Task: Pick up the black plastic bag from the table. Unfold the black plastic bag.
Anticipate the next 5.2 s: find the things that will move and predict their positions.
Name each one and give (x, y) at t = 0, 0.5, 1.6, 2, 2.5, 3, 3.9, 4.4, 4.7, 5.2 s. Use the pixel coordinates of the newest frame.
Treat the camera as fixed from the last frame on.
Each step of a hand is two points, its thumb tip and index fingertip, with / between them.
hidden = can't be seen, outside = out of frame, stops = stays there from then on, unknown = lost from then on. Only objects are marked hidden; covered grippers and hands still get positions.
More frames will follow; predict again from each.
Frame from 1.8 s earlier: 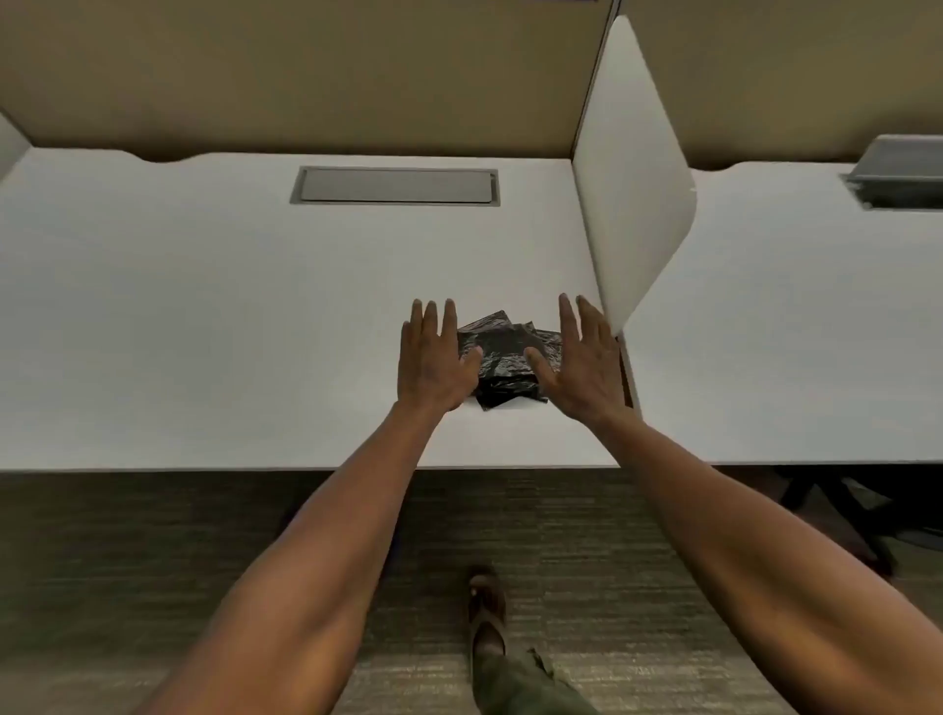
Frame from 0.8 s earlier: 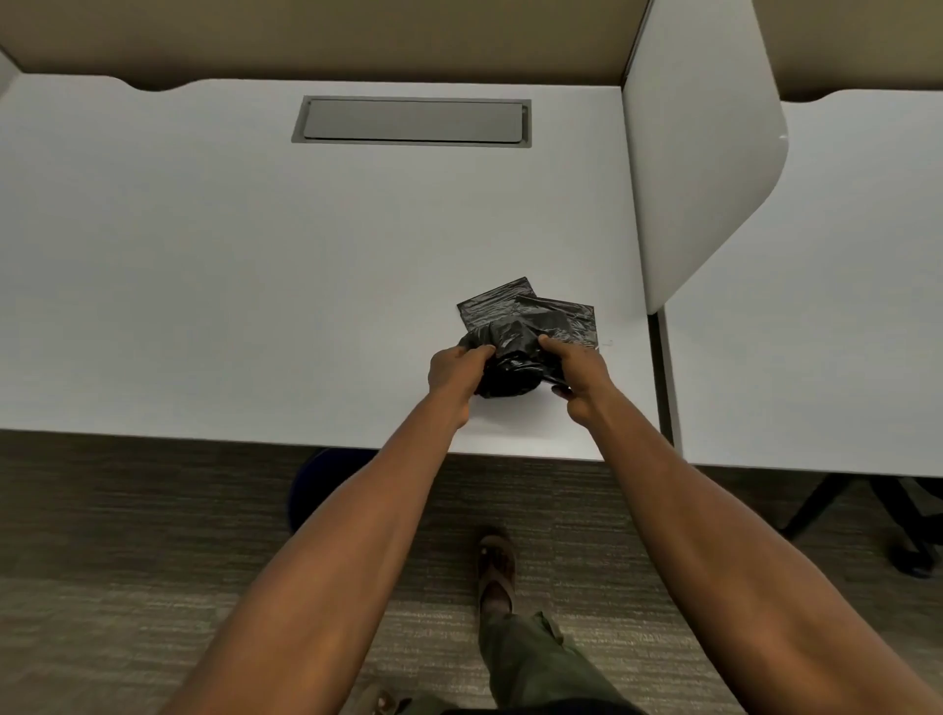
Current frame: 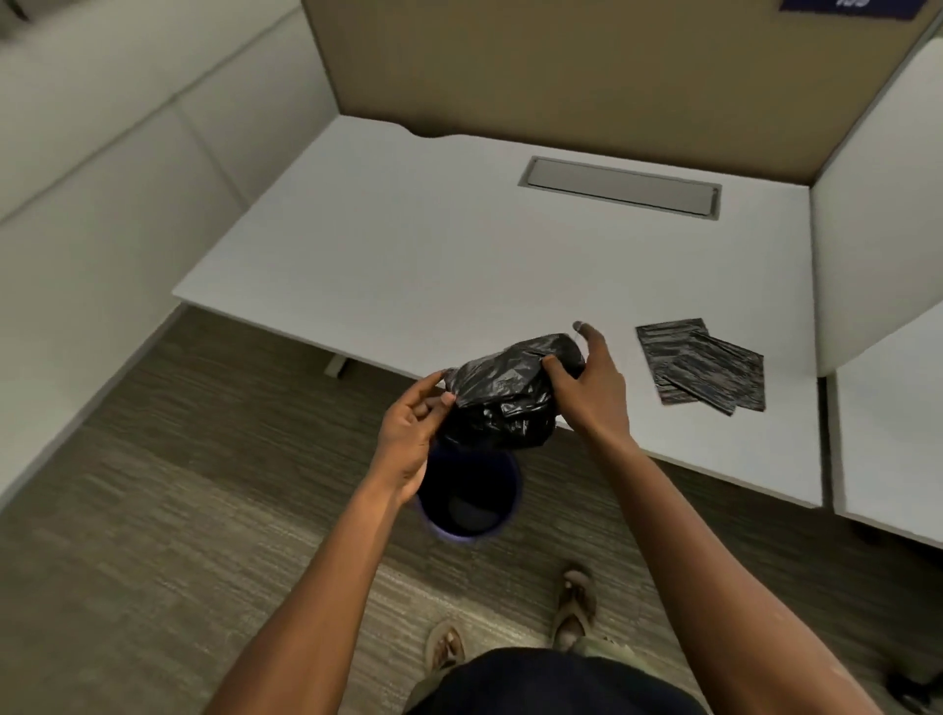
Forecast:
black plastic bag: (505, 394) (400, 438) (348, 380) (342, 425) (358, 478) (362, 467) (350, 501) (386, 423) (430, 430) (458, 478)
left hand: (450, 404)/(448, 378) (385, 487)/(389, 450) (322, 474)/(280, 440) (318, 420)/(305, 386) (333, 419)/(328, 392) (276, 415)/(295, 405) (325, 499)/(327, 455) (289, 446)/(297, 431) (338, 441)/(344, 428) (393, 496)/(392, 481)
right hand: (550, 355)/(574, 323) (417, 374)/(412, 367) (413, 228)/(403, 266) (391, 319)/(385, 352) (353, 416)/(383, 402) (439, 378)/(432, 389) (389, 433)/(392, 421) (477, 387)/(461, 379) (509, 440)/(495, 440) (518, 477)/(512, 481)

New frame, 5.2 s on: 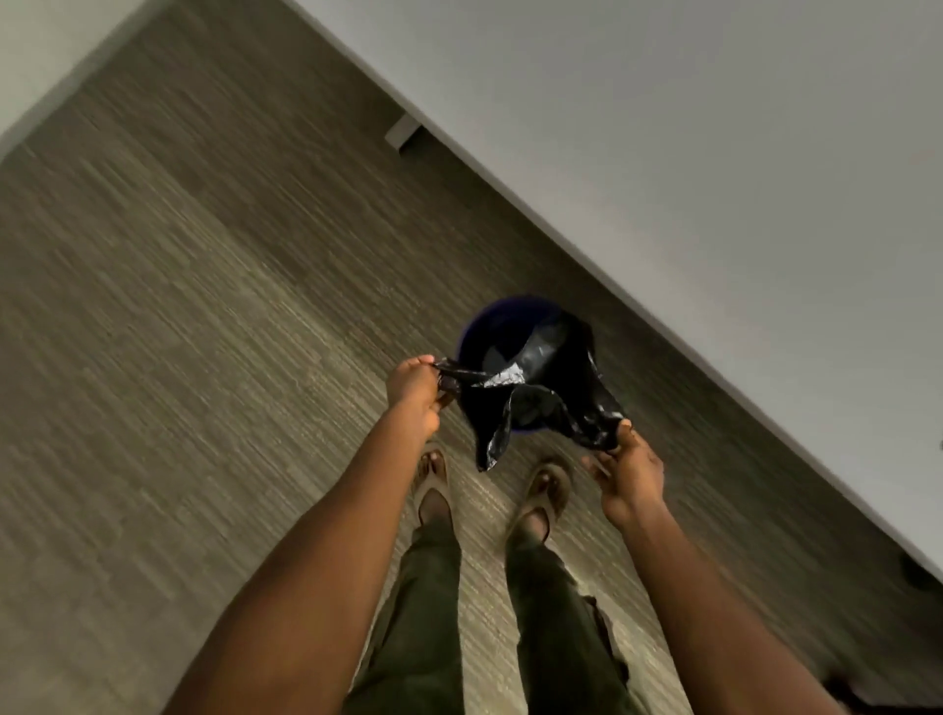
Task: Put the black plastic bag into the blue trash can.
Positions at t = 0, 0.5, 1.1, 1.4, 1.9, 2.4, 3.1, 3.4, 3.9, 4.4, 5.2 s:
black plastic bag: (533, 391) (515, 407) (504, 407) (499, 393) (504, 357) (515, 364) (513, 327) (515, 332) (517, 329) (516, 335) (520, 370)
left hand: (436, 379)/(440, 360) (418, 364)/(429, 359) (476, 404)/(454, 405) (485, 396)/(476, 387) (416, 351)/(449, 362) (428, 339)/(436, 351) (427, 303)/(430, 317) (431, 312)/(430, 326) (440, 328)/(437, 343) (498, 378)/(483, 356) (486, 440)/(491, 433)
right hand: (618, 424)/(605, 423) (612, 397)/(602, 400) (593, 416)/(616, 409) (529, 376)/(536, 365) (577, 312)/(559, 315) (595, 318)/(586, 329) (590, 290)/(593, 302) (587, 303)/(593, 315) (586, 311)/(591, 323) (549, 362)/(565, 341) (564, 440)/(564, 441)

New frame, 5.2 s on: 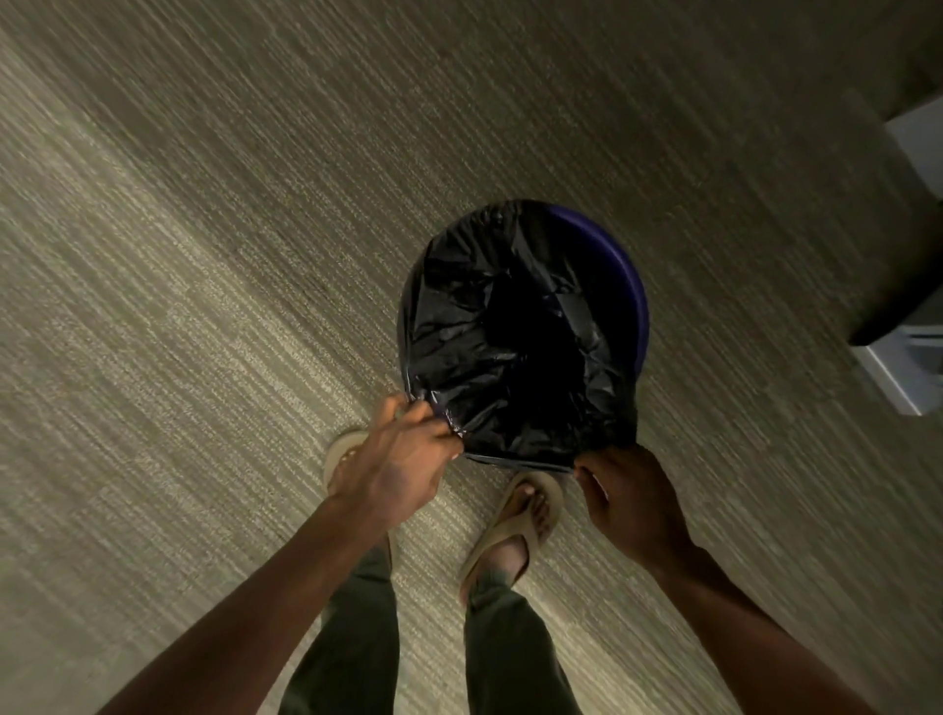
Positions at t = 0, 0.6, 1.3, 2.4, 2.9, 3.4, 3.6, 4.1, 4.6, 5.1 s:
black plastic bag: (516, 342) (513, 340) (526, 329) (524, 332) (520, 323) (517, 327) (526, 323) (524, 316) stops
left hand: (449, 465)/(459, 453) (429, 398)/(433, 383) (513, 401)/(491, 395) (455, 262)/(447, 253) (436, 228)/(428, 242) (396, 202)/(347, 201) (433, 267)/(425, 270) (507, 413)/(485, 388) (506, 403)/(475, 349) (497, 338)/(490, 324)
right hand: (585, 471)/(584, 472) (661, 375)/(662, 374) (655, 268)/(658, 270) (636, 209)/(628, 217) (602, 208)/(595, 224) (643, 232)/(640, 258) (648, 272)/(633, 275) (541, 405)/(552, 412) (557, 333)/(545, 282) (575, 294)/(571, 276)

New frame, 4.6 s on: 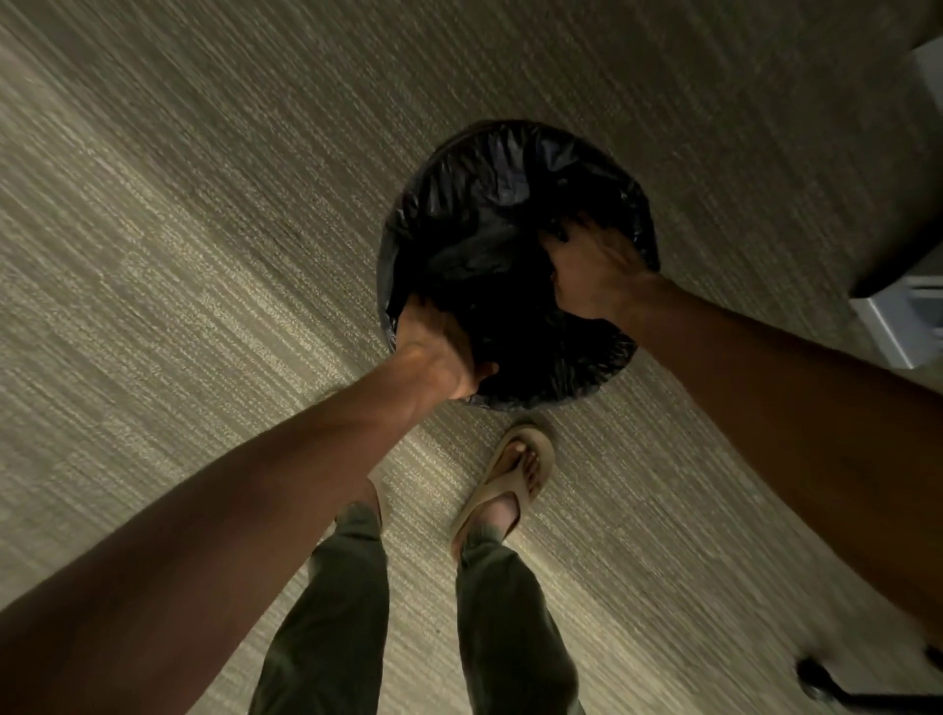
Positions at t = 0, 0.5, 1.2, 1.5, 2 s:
black plastic bag: (516, 265) (517, 261) (516, 242) (449, 136) outside
blue trash can: (516, 268) (516, 268) (518, 243) (446, 134) outside
left hand: (500, 360)/(466, 302) (491, 288)/(483, 272) (423, 341)/(412, 324) (354, 254)/(343, 245) (197, 25)/(186, 25)
right hand: (555, 283)/(543, 226) (579, 236)/(575, 217) (590, 348)/(592, 335) (546, 240)/(549, 230) (403, 9)/(412, 15)

